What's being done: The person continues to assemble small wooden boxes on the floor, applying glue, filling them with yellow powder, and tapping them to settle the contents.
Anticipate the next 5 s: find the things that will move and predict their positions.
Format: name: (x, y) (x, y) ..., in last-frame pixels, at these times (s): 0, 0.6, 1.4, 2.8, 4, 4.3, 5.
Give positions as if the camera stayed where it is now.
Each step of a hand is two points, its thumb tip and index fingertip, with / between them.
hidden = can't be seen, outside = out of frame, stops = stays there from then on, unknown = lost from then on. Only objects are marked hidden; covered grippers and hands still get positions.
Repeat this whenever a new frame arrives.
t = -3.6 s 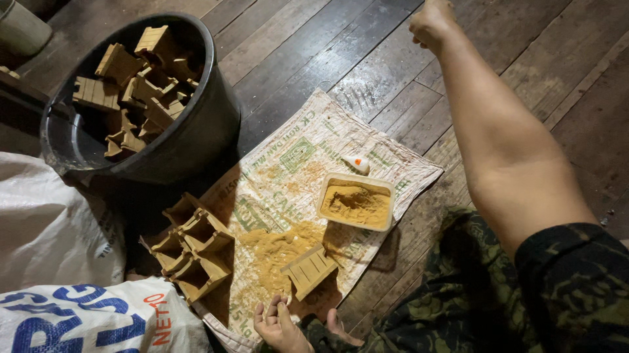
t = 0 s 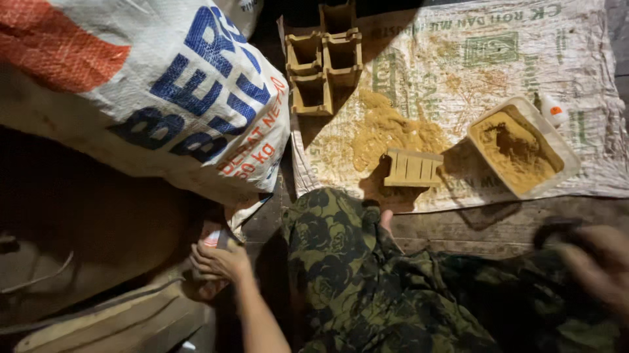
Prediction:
orange and white glue carton: (211, 236) (212, 291) (360, 275) (366, 259) (344, 275) (352, 283) (237, 277)
black and green pliers: (558, 232) (491, 266) (513, 302) stops
left hand: (230, 242)/(199, 243) (220, 303)/(201, 296) (340, 276)/(352, 260) (371, 270)/(351, 277) (354, 301)/(335, 285) (368, 308)/(347, 291) (242, 294)/(206, 272)
right hand: (564, 254)/(574, 233) (454, 261)/(466, 255) (389, 274)/(376, 260) (385, 245)/(376, 235) (378, 273)/(375, 266) (383, 271)/(367, 262) (376, 285)/(370, 262)

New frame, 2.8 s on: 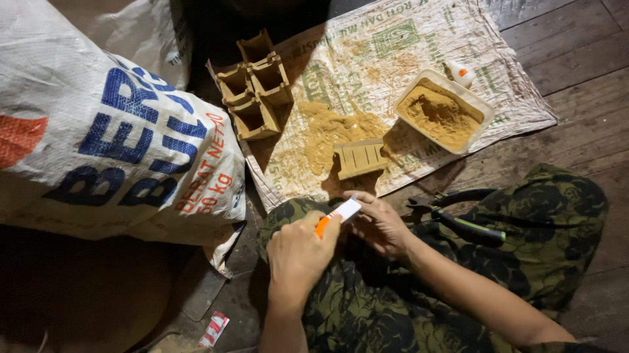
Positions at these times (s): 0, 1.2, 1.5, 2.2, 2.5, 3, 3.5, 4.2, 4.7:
orange and white glue carton: (337, 218) (314, 229) (322, 235) (219, 253) (241, 281) stops
small white glue bottle: hidden hidden hidden (333, 227) (335, 211) (373, 213) (388, 216) (358, 206) (378, 212)
black and green pliers: (452, 213) (452, 213) (452, 213) (452, 213) (452, 213) (452, 213) (452, 213) (446, 194) (402, 199)
left hand: (336, 219)/(321, 231) (318, 243)/(298, 229) (332, 248)/(311, 235) (225, 269)/(187, 251) (350, 214)/(345, 197) (376, 222)/(375, 222) (395, 220)/(396, 221) (368, 206)/(371, 205) (396, 211)/(387, 213)
right hand: (354, 202)/(346, 195) (348, 225)/(345, 221) (351, 222)/(337, 219) (348, 238)/(342, 220) (351, 235)/(354, 217) (376, 209)/(370, 198) (423, 187)/(423, 180) (449, 213)/(453, 200) (411, 201)/(405, 196)

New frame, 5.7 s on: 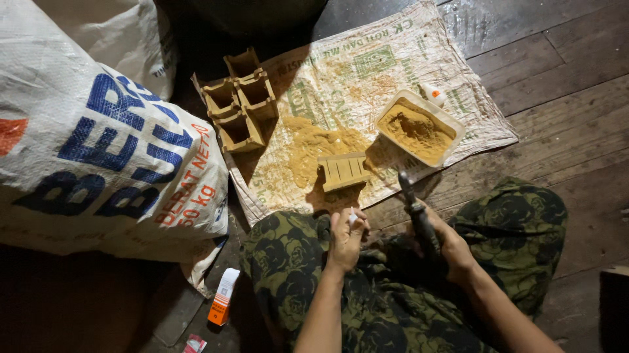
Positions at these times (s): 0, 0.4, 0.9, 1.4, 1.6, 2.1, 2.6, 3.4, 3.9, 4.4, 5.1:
small white glue bottle: (353, 220) (355, 222) (353, 225) (353, 223) (356, 222) (402, 196) (383, 195) (345, 201) (336, 200) (333, 200) (330, 195)
black and green pliers: (418, 216) (397, 248) (390, 247) (389, 240) (393, 240) (425, 231) (430, 204) (515, 147) (588, 125) (583, 189) (563, 260)
left hand: (361, 219)/(365, 220) (356, 230)/(363, 230) (358, 232)/(360, 230) (360, 227)/(353, 230) (366, 219)/(369, 226) (416, 194)/(396, 206) (393, 193)/(388, 192) (353, 206)/(354, 204) (347, 206)/(345, 201) (344, 205)/(341, 201) (343, 196)/(341, 188)
right hand: (426, 215)/(408, 202) (403, 253)/(397, 216) (402, 253)/(391, 223) (390, 279)/(398, 219) (396, 260)/(400, 224) (413, 245)/(417, 235) (424, 228)/(425, 216) (517, 159)/(529, 151) (553, 140)/(610, 148) (555, 188)/(604, 203) (544, 278)/(582, 272)

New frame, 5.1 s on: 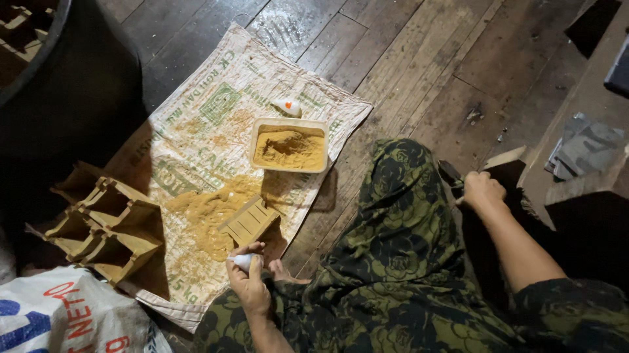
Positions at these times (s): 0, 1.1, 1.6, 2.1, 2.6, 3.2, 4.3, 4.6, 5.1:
small white glue bottle: (243, 262) (263, 245) (286, 217) (272, 235) (270, 232) (264, 241) (259, 249) stops
black and green pliers: (456, 182) (454, 208) stops
left hand: (256, 255)/(249, 248) (268, 263)/(236, 242) (240, 234)/(249, 243) (236, 235)/(243, 246) (231, 233)/(236, 244) (226, 234)/(233, 245) (236, 229)/(244, 239) stops
right hand: (455, 201)/(475, 180) (268, 253)/(261, 237) (287, 227)/(281, 213) (268, 240)/(261, 231) (274, 234)/(263, 226) (269, 244)/(259, 236) (267, 249)/(256, 245) stops

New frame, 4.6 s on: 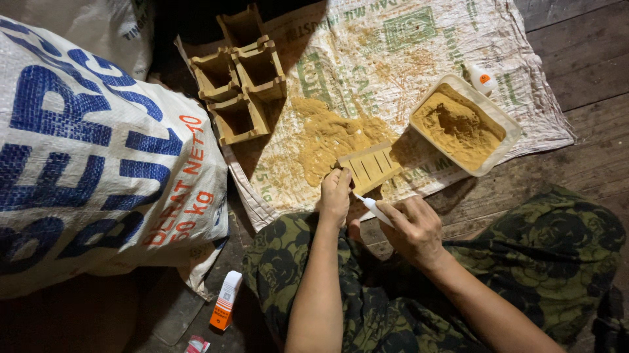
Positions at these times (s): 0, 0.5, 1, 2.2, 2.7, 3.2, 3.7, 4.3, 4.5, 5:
small white glue bottle: (376, 210) (375, 209) (374, 210) (376, 209) (378, 208) (385, 204) (392, 198) (399, 194) (401, 193) (405, 191)
right hand: (383, 216)/(380, 208) (381, 215)/(378, 208) (383, 214)/(374, 209) (384, 215)/(379, 208) (386, 214)/(379, 207) (390, 210)/(387, 203) (400, 205)/(394, 196) (405, 199)/(402, 193) (408, 198)/(405, 194) (411, 196)/(408, 189)

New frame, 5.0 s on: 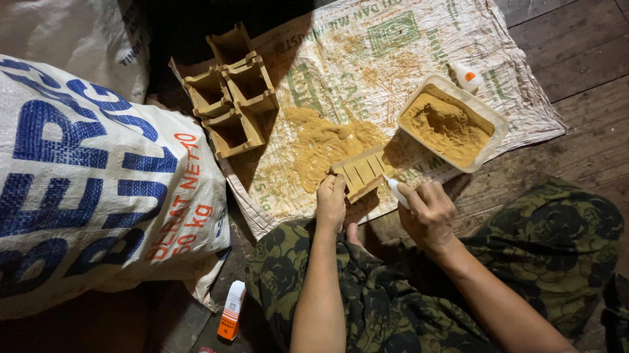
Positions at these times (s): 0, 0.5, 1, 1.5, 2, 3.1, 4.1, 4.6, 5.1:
small white glue bottle: (397, 191) (401, 188) (410, 184) (401, 192) (410, 187) (358, 190) stops
left hand: (341, 175)/(342, 190) (340, 174)/(341, 190) (341, 176)/(343, 190) (340, 177)/(343, 190) (340, 178)/(343, 190) (328, 172)/(352, 190) (331, 173)/(348, 199) (329, 171)/(346, 196) (332, 167)/(348, 197)
right hand: (403, 196)/(399, 190) (411, 194)/(404, 188) (419, 188)/(414, 182) (405, 197)/(403, 189) (416, 193)/(413, 183) (362, 191)/(362, 189) (368, 191)/(364, 186) stops

